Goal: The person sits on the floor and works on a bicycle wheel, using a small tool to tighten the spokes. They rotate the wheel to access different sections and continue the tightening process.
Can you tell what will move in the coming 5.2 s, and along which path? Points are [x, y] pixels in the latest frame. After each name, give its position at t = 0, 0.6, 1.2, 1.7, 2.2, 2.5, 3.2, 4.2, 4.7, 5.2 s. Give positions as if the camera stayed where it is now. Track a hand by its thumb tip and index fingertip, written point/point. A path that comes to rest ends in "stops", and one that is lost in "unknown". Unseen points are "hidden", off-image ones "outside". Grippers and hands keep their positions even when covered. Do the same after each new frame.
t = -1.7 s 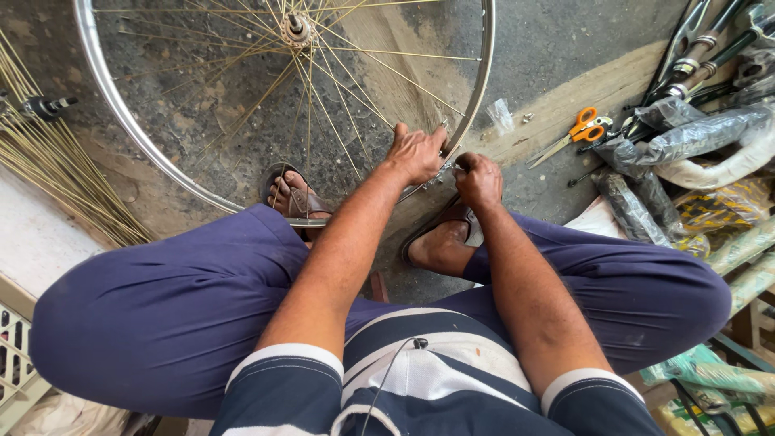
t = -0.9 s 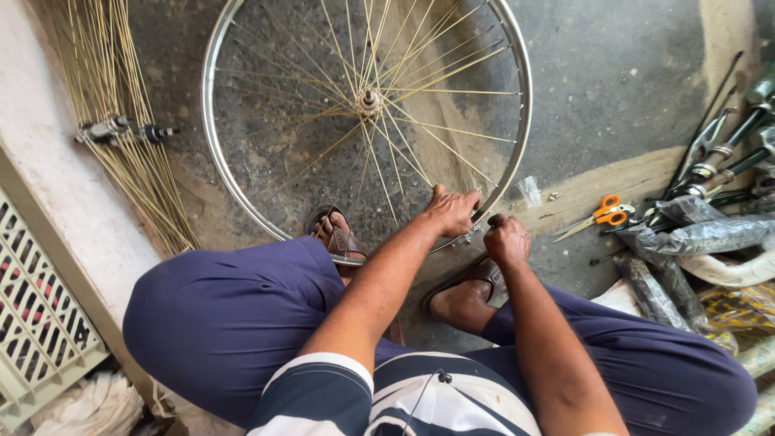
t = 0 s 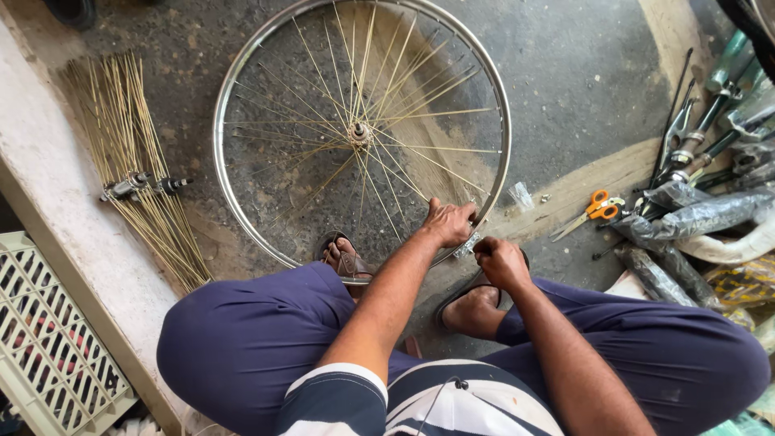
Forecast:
left hand: [466, 228]/[473, 219] [472, 227]/[472, 214] [473, 229]/[473, 217] [463, 208]/[449, 193] [426, 248]/[421, 244] [445, 233]/[438, 226] [448, 227]/[443, 222] [457, 232]/[444, 219] stops
right hand: [478, 253]/[477, 247] [480, 250]/[476, 243] [478, 247]/[475, 240] [470, 245]/[469, 239] [472, 240]/[470, 236] [471, 238]/[469, 234] [456, 241]/[472, 237] [459, 242]/[471, 242] [456, 249]/[468, 249] [460, 251]/[470, 249]

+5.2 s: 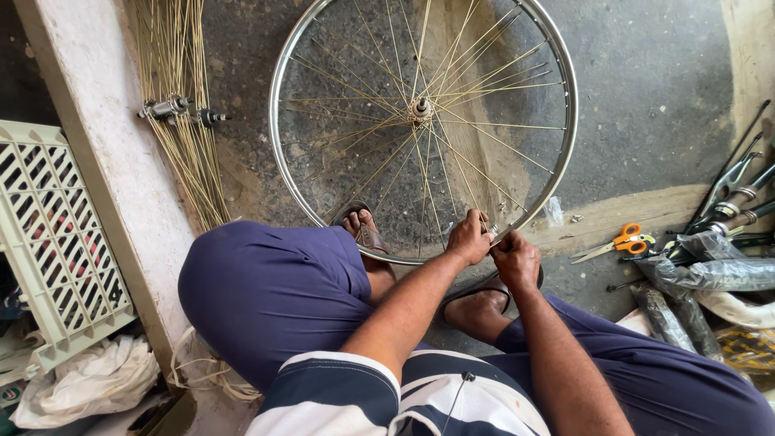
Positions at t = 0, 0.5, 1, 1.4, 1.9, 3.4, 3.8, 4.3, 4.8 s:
left hand: [494, 235]/[482, 216] [496, 235]/[481, 215] [494, 235]/[480, 217] [496, 234]/[481, 215] [497, 231]/[478, 213] [435, 186]/[435, 187] [443, 217]/[438, 216] [478, 213]/[475, 210] [464, 234]/[455, 230]
right hand: [494, 248]/[504, 249] [494, 248]/[505, 251] [496, 248]/[506, 249] [497, 247]/[508, 249] [497, 240]/[508, 245] [514, 230]/[524, 230] [515, 225]/[524, 226] [494, 256]/[495, 248] [491, 252]/[494, 253]

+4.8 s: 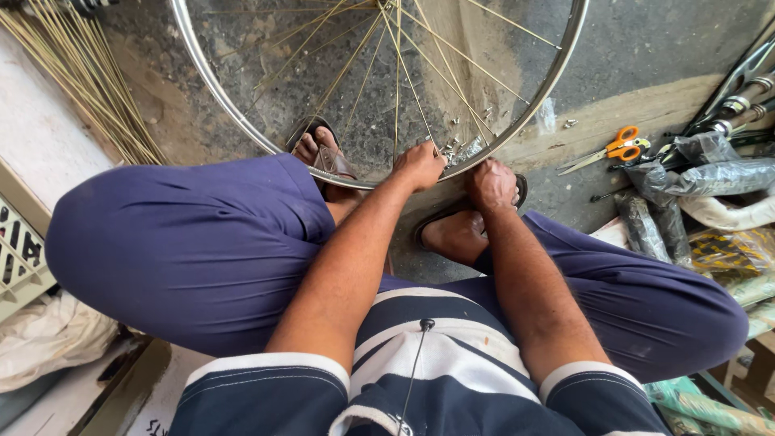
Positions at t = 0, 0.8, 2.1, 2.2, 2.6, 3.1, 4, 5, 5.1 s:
spoked bicycle wheel: [383, 4] [373, 1] outside outside outside outside outside outside outside
left hand: [444, 156]/[434, 152] [460, 151]/[451, 151] [466, 156]/[459, 152] [467, 153]/[454, 152] [467, 157]/[457, 152] [472, 158]/[455, 156] [471, 154]/[458, 151] [471, 160]/[454, 160] [461, 155]/[454, 153]
right hand: [475, 173]/[478, 174] [467, 175]/[469, 169] [466, 164]/[481, 166] [465, 166]/[479, 167] [468, 169]/[484, 173] [521, 158]/[533, 153] [518, 141]/[517, 135] [501, 163]/[500, 155] [486, 166]/[486, 159]

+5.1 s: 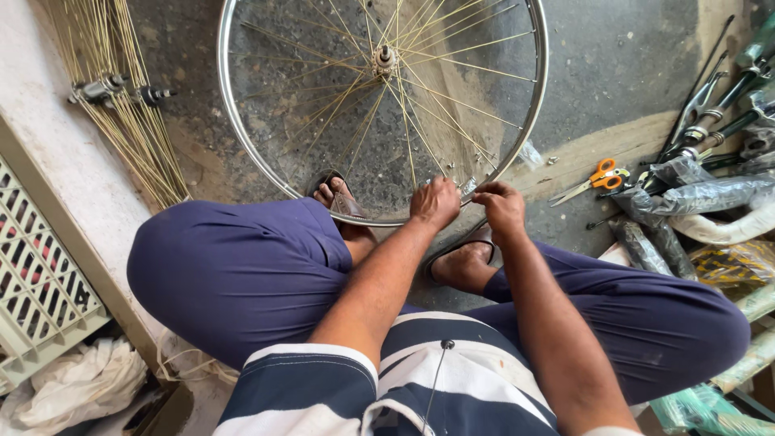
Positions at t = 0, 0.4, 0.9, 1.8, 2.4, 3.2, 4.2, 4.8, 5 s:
spoked bicycle wheel: [385, 59] [383, 56] [383, 60] [377, 50] [370, 61] [371, 67] [380, 51] stops
left hand: [453, 187]/[447, 187] [397, 167]/[392, 155] [394, 159]/[382, 155] [430, 195]/[428, 189] [441, 182]/[437, 177] [438, 187]/[437, 181] [446, 194]/[437, 177] [454, 168]/[445, 165] [442, 197]/[445, 189]
right hand: [477, 195]/[477, 189] [474, 189]/[474, 182] [475, 189]/[474, 183] [490, 172]/[492, 167] [448, 206]/[455, 201] [444, 208]/[461, 201] [444, 203]/[456, 201] [449, 207]/[457, 203] [446, 209]/[456, 204]

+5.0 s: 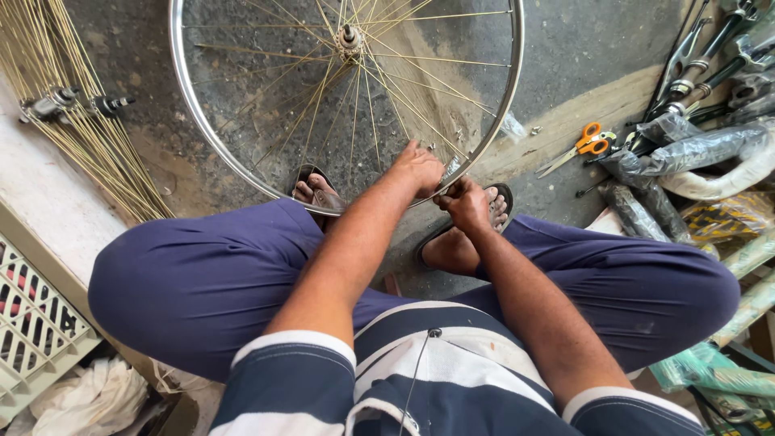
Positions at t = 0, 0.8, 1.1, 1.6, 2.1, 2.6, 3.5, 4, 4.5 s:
spoked bicycle wheel: [349, 40] [349, 49] [350, 46] [355, 49] [356, 44] [339, 35] [331, 29] [332, 17] [333, 11]
left hand: [429, 186]/[432, 177] [427, 190]/[428, 188] [431, 190]/[436, 179] [434, 187]/[431, 186] [445, 177]/[442, 172] [476, 137]/[465, 137] [486, 96]/[480, 92] [344, 116]/[324, 96] [354, 118]/[330, 89]
right hand: [436, 198]/[446, 191] [436, 204]/[448, 194] [437, 204]/[448, 194] [439, 204]/[451, 192] [446, 196]/[454, 186] [449, 190]/[455, 174] [450, 162]/[465, 139] [438, 126]/[474, 104] [370, 104]/[369, 94]

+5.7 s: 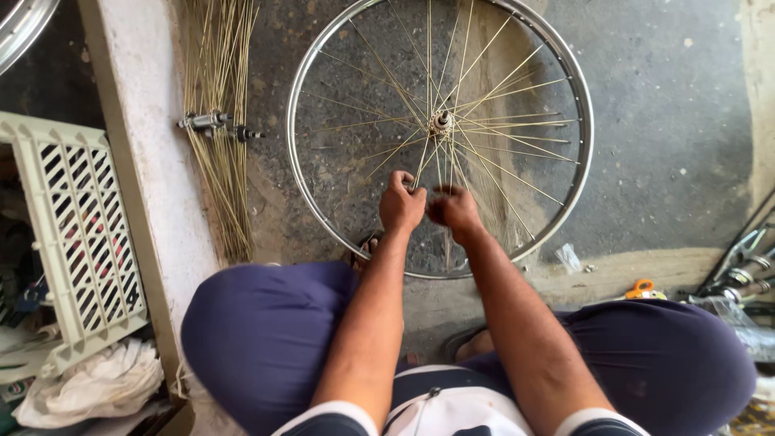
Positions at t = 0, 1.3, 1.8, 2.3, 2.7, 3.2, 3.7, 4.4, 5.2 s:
spoked bicycle wheel: [442, 124] [433, 131] [420, 132] [418, 134] [415, 138] [413, 141] [416, 143] stops
left hand: [419, 189]/[408, 178] [462, 261]/[454, 256] [487, 254]/[480, 252] [486, 253]/[480, 253] [487, 249]/[481, 251] [487, 250]/[478, 255] [488, 250]/[477, 255] [488, 250]/[481, 252] [491, 248]/[485, 254]
right hand: [436, 197]/[432, 189] [529, 273]/[533, 267] [517, 267]/[518, 268] [505, 262]/[509, 261] [506, 264]/[505, 262] [491, 273]/[491, 267] [489, 271]/[487, 266] [487, 275]/[489, 272] [496, 263]/[508, 258]

